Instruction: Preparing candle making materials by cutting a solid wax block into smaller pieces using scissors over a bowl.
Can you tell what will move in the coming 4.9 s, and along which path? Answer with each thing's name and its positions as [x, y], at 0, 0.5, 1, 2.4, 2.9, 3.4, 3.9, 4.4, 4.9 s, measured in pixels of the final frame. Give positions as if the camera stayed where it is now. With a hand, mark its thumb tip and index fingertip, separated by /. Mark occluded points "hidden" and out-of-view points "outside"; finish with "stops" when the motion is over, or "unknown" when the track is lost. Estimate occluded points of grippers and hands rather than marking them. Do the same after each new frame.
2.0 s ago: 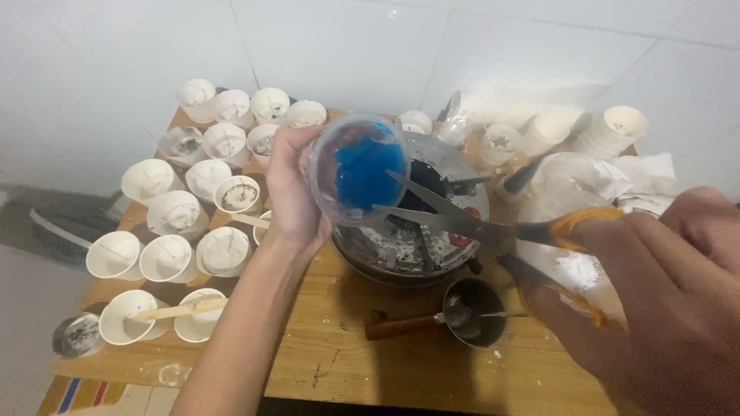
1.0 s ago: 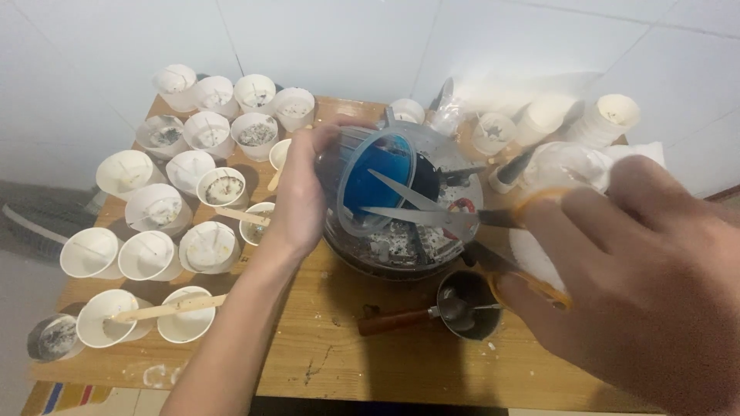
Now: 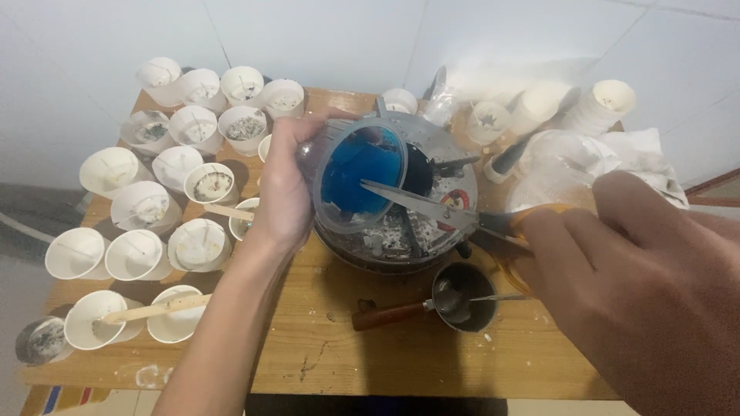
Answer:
orange-handled scissors: [480, 224] [476, 226] [470, 227] hidden hidden [466, 217] [446, 217] [430, 222] [421, 217]
left hand: [309, 120]/[366, 116] [309, 119]/[369, 123] [313, 122]/[372, 126] [320, 127]/[369, 130] [292, 115]/[358, 126] [302, 123]/[363, 120] [300, 121]/[367, 125] [311, 124]/[364, 132] [307, 125]/[356, 122]

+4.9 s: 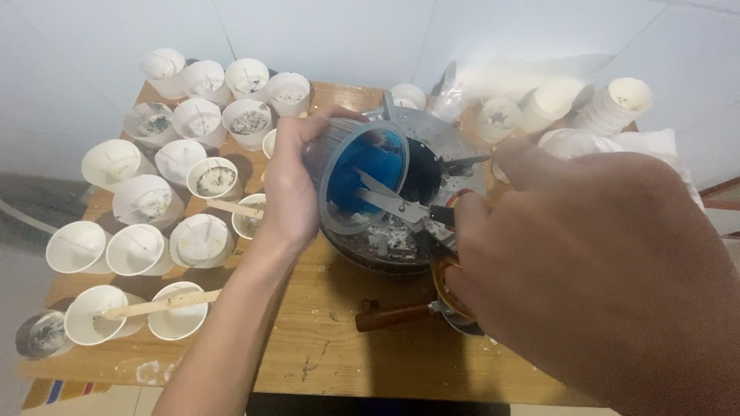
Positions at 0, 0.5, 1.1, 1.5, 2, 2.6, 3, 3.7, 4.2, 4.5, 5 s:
clear plastic cup of blue wax: [360, 176] [357, 173] [352, 173] [353, 173] [344, 166] [397, 188] [490, 248] [507, 227] [664, 357] [726, 396] outside
orange-handled scissors: [430, 218] [429, 220] [424, 222] [428, 220] [461, 213] [544, 259] [625, 311] [664, 346] outside outside outside
left hand: [313, 120]/[363, 118] [310, 115]/[361, 119] [312, 118]/[363, 143] [311, 122]/[323, 147] [300, 120]/[311, 138] [339, 119]/[406, 129] [447, 175]/[494, 193] [456, 177]/[514, 197] [531, 286]/[618, 303] [590, 337]/[637, 330] [615, 337]/[667, 345]
right hand: [544, 225]/[555, 316] [547, 225]/[549, 306] [533, 220]/[538, 289] [530, 218]/[540, 283] [505, 237]/[569, 263] [561, 278]/[630, 312] [617, 346]/[705, 363] [691, 384]/[722, 380] outside outside [712, 398]/outside

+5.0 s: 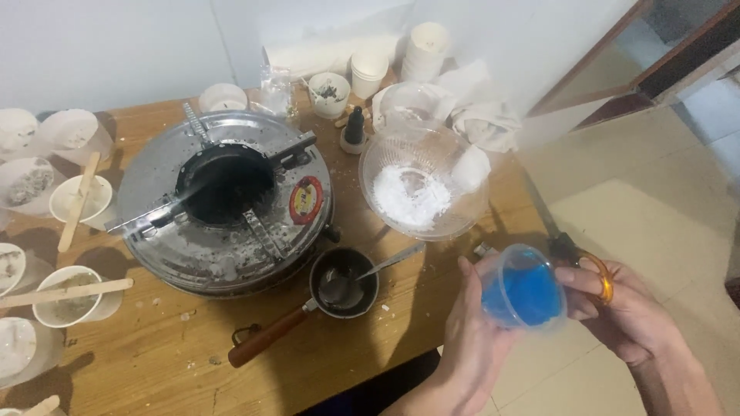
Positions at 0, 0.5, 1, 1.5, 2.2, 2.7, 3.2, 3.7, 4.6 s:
clear plastic cup of blue wax: [524, 288] [545, 246] [536, 229] [524, 228] stops
orange-handled scissors: [563, 247] [606, 217] [590, 209] [642, 172] [429, 93] [418, 101] [411, 102] stops
small metal pot with wooden handle: [345, 283] [345, 283] [345, 283] [345, 283] [345, 283] [345, 283] [343, 280] [310, 297] [138, 167]
metal spoon: [379, 267] [379, 267] [379, 267] [379, 267] [379, 267] [379, 267] [379, 267] [381, 265] [197, 113]
left hand: [460, 261]/[505, 248] [457, 265]/[498, 260] [497, 347]/[502, 333] [401, 402]/[425, 383] [212, 404]/[225, 375] [296, 328]/[260, 321] [280, 324]/[269, 306] [242, 356]/[202, 341] [57, 241]/[27, 230]
right hand: [555, 273]/[600, 292] [590, 243]/[615, 274] [568, 233]/[586, 258] [623, 189]/[619, 203] [448, 98]/[450, 103] [440, 93]/[440, 94] [454, 209]/[452, 193] [416, 220]/[418, 228] [327, 236]/[277, 119]

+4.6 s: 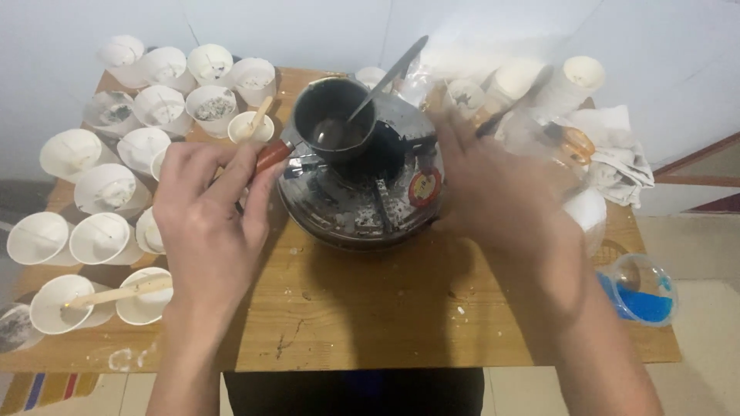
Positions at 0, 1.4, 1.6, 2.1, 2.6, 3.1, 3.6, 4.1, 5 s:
small metal pot with wooden handle: [334, 118] [337, 112] [343, 112] [383, 85] [380, 79] [376, 78] [379, 78] [377, 78] [376, 117]
metal spoon: [379, 88] [375, 75] [381, 78] [421, 52] [414, 44] [408, 43] [411, 46] [409, 44] [413, 91]
left hand: [276, 156]/[264, 141] [280, 149]/[273, 138] [289, 145]/[282, 135] [333, 110]/[333, 100] [331, 108]/[334, 96] [328, 105]/[330, 95] [329, 107]/[322, 100] [332, 107]/[326, 96] [332, 143]/[325, 133]
right hand: [443, 227]/[440, 111] [386, 220]/[429, 217] [383, 216]/[433, 215] [385, 209]/[421, 207] [386, 210]/[429, 219] [419, 235]/[448, 169] [445, 218]/[427, 112] [467, 178]/[427, 127] [451, 223]/[461, 107]

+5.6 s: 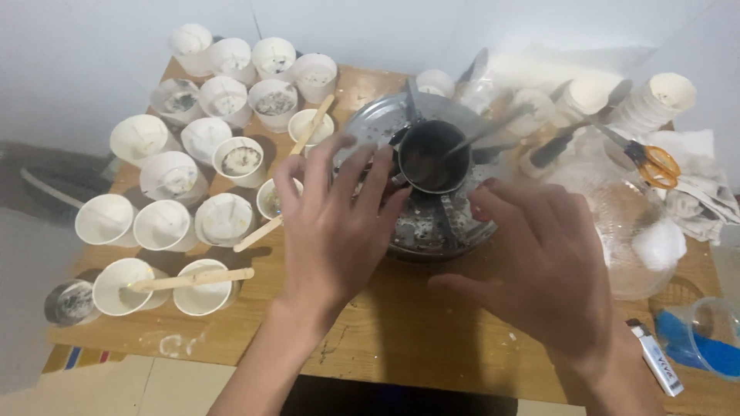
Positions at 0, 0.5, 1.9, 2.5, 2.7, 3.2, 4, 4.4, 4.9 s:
metal spoon: [480, 135] hidden [482, 161] stops
wooden craft stick: [259, 235] [259, 235] [275, 201] [278, 195] stops
left hand: [398, 180]/[384, 155] [252, 242]/[215, 229] [211, 206]/[220, 201] [231, 204]/[217, 205] [225, 197]/[226, 197] [229, 200]/[221, 204] [226, 202]/[222, 203] [225, 205]/[210, 205] [346, 343]/[322, 292]
right hand: [430, 278]/[475, 199] [367, 217]/[393, 212] [304, 181]/[324, 185] [294, 186]/[326, 180] [298, 188]/[322, 174] [297, 188]/[315, 169] [294, 191]/[324, 177] [295, 195]/[318, 164] [467, 151]/[482, 142]

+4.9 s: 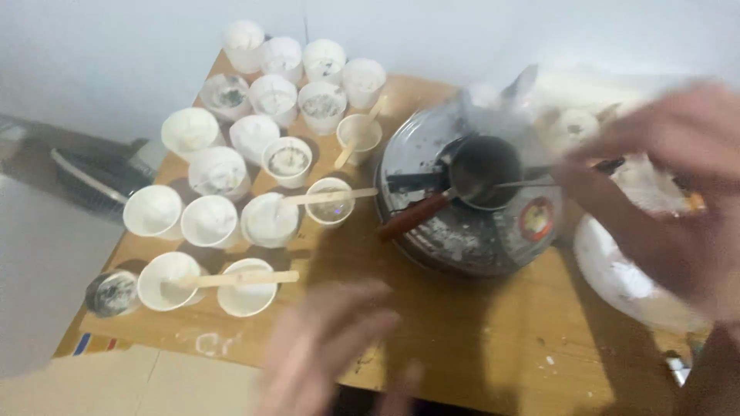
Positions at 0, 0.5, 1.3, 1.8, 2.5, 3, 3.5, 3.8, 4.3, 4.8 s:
wooden craft stick: [330, 196] [330, 196] [330, 196] [330, 196] [330, 196] [330, 196] [309, 200] [306, 199] [300, 192] [299, 194]
left hand: [412, 359]/[389, 305] [499, 335]/[427, 273] [440, 361]/[425, 333] [375, 353]/[368, 349] [393, 350]/[379, 372] stops
right hand: [544, 170]/[562, 163] [510, 285]/[561, 217] [534, 324]/[570, 292] [393, 319]/[395, 313] [329, 263]/[328, 172] [331, 239]/[317, 168] [338, 227]/[308, 165] [332, 226]/[302, 160] [333, 221]/[314, 163] [323, 234]/[296, 148]

